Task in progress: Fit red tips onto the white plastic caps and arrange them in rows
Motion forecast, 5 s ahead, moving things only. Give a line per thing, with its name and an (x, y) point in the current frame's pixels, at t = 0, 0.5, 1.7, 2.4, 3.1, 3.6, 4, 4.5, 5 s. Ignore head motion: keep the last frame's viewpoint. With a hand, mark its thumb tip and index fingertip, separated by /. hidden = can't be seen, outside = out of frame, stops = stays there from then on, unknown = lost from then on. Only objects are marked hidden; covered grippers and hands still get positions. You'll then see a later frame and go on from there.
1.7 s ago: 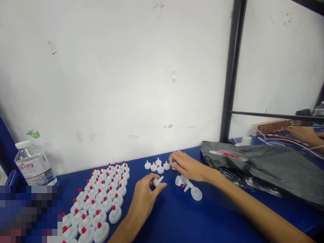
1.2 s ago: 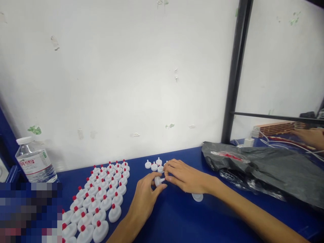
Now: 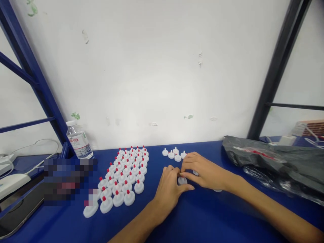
white plastic nozzle cap: (182, 180) (174, 182) (193, 159) stops
white plastic nozzle cap: (183, 155) (183, 155) (183, 155) (184, 156) (177, 168) stops
small red tip: hidden hidden hidden hidden hidden hidden hidden (184, 160) (182, 168)
left hand: (195, 188)/(184, 180) (214, 226)/(208, 222) (201, 210)/(203, 212) (185, 183)/(191, 189) (182, 169)/(181, 170) (182, 170)/(182, 167) (182, 171)/(182, 167) (183, 173)/(180, 167) (183, 173)/(182, 169)
right hand: (183, 175)/(185, 179) (175, 175)/(175, 179) (185, 146)/(186, 149) (185, 155)/(185, 155) (180, 153)/(178, 156) (188, 154)/(184, 156) (192, 159)/(188, 160) (184, 162)/(183, 160) (184, 169)/(181, 167)

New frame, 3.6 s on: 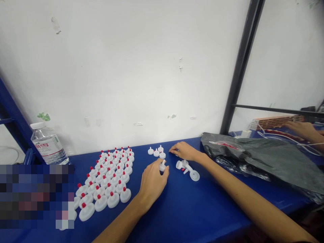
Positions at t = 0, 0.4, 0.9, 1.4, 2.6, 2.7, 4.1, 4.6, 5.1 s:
white plastic nozzle cap: (163, 166) (162, 167) (162, 167) (162, 167) (161, 165) (162, 164) outside outside (58, 240)
small red tip: hidden hidden (167, 157) (165, 164) hidden hidden hidden hidden (52, 236)
left hand: (166, 167)/(166, 164) (166, 167)/(166, 164) (167, 169)/(164, 164) (167, 169)/(166, 165) (168, 167)/(167, 163) (169, 167)/(167, 161) (182, 192)/(181, 189) (185, 190)/(184, 186) (181, 193)/(186, 186)
right hand: (171, 152)/(169, 153) (175, 156)/(172, 157) (168, 158)/(167, 157) (168, 165)/(165, 164) (164, 163)/(165, 164) (164, 160)/(165, 163) (77, 233)/(82, 229) unknown

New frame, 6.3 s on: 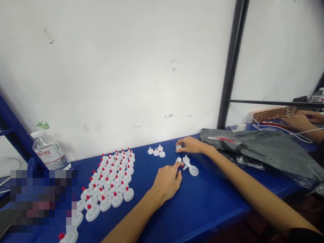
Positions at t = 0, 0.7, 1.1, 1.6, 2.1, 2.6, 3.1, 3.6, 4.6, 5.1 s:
white plastic nozzle cap: (179, 148) (175, 143) (169, 145) (168, 145) (168, 145) (166, 153) (165, 152) (165, 155) (167, 155) (168, 155)
small red tip: (182, 166) (173, 156) (168, 151) (168, 151) hidden hidden hidden hidden hidden (168, 149)
left hand: (180, 171)/(184, 165) (175, 158)/(175, 160) (168, 152)/(168, 150) (169, 152)/(169, 151) (167, 150)/(167, 149) (163, 146)/(165, 147) (162, 146)/(165, 146) (164, 147)/(169, 152) (167, 149)/(169, 151) (158, 151)/(168, 153)
right hand: (177, 152)/(177, 148) (174, 147)/(173, 142) (171, 143)/(165, 144) (171, 145)/(165, 142) (170, 146)/(167, 144) (168, 153)/(165, 156) (168, 154)/(164, 153) (167, 159)/(164, 153) (166, 158)/(165, 155) (167, 153)/(166, 153)

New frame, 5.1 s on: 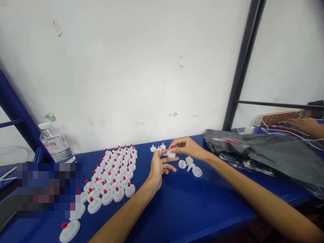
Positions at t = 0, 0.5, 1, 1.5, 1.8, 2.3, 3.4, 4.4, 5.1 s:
white plastic nozzle cap: (171, 154) (97, 217) (90, 232) (87, 230) stops
white plastic nozzle cap: (182, 164) (182, 164) (182, 164) (182, 164) (182, 164) (176, 164) (176, 165) (170, 159) (171, 158)
white plastic nozzle cap: (189, 160) (189, 160) (189, 160) (189, 160) (189, 160) (189, 160) (189, 152) hidden hidden
small red tip: (172, 147) (91, 205) (87, 222) (83, 224) stops
small red tip: hidden hidden hidden hidden hidden hidden (182, 160) (175, 152) (173, 152)
left hand: (161, 148)/(171, 151) (176, 166)/(178, 169) (180, 175)/(183, 174) unknown
right hand: (171, 152)/(169, 151) (85, 222)/(86, 215) (80, 238)/(82, 230) (128, 156)/(126, 152) (180, 136)/(181, 142) (180, 157)/(182, 156) (184, 149)/(185, 148) (177, 153)/(174, 153) (174, 153)/(173, 152)

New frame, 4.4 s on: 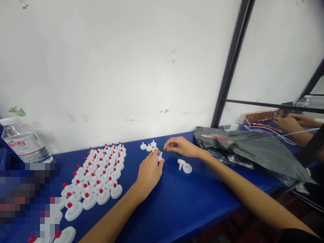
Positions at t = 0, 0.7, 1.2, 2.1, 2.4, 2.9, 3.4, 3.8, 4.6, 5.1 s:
white plastic nozzle cap: (160, 157) (161, 156) (161, 154) (165, 149) (150, 154) (83, 230) (84, 222) stops
small red tip: (165, 149) (163, 150) (161, 148) (152, 146) (149, 145) (80, 221) (80, 215) stops
left hand: (161, 160)/(162, 155) (164, 158)/(160, 150) (164, 155)/(158, 150) (166, 152)/(161, 153) (167, 160)/(170, 162) (166, 162)/(172, 161) (164, 163)/(169, 162) (160, 163)/(165, 162) (159, 149)/(158, 149) (159, 152)/(160, 152)
right hand: (167, 150)/(165, 150) (164, 151)/(164, 149) (163, 150)/(161, 148) (166, 145)/(164, 141) (150, 150)/(148, 147) (77, 228)/(75, 230) (120, 143)/(120, 144) (155, 143)/(153, 143) (153, 142)/(152, 142) (166, 154)/(165, 148)

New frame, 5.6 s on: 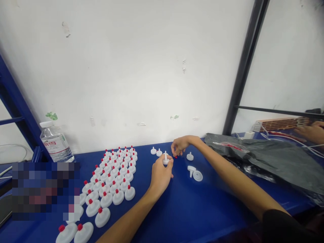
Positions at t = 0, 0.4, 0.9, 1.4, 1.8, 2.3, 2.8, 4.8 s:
white plastic nozzle cap: (166, 161) (167, 160) (167, 158) (166, 156) (167, 156) (170, 157) (173, 161) (131, 212)
small red tip: (174, 155) (172, 153) (169, 152) (166, 150) (167, 149) (170, 150) (172, 153) (128, 201)
small red tip: (176, 157) (185, 167) stops
left hand: (172, 159)/(173, 160) (174, 160)/(169, 154) (175, 157)/(167, 150) (175, 154)/(165, 148) (175, 154)/(169, 146) (180, 157)/(172, 150) (184, 161)/(175, 154) (182, 174)/(183, 172)
right hand: (175, 158)/(175, 156) (170, 146)/(168, 147) (169, 152)/(165, 153) (169, 150)/(165, 151) (170, 150)/(168, 151) (173, 140)/(168, 143) (173, 143)/(167, 145) (126, 210)/(130, 202)

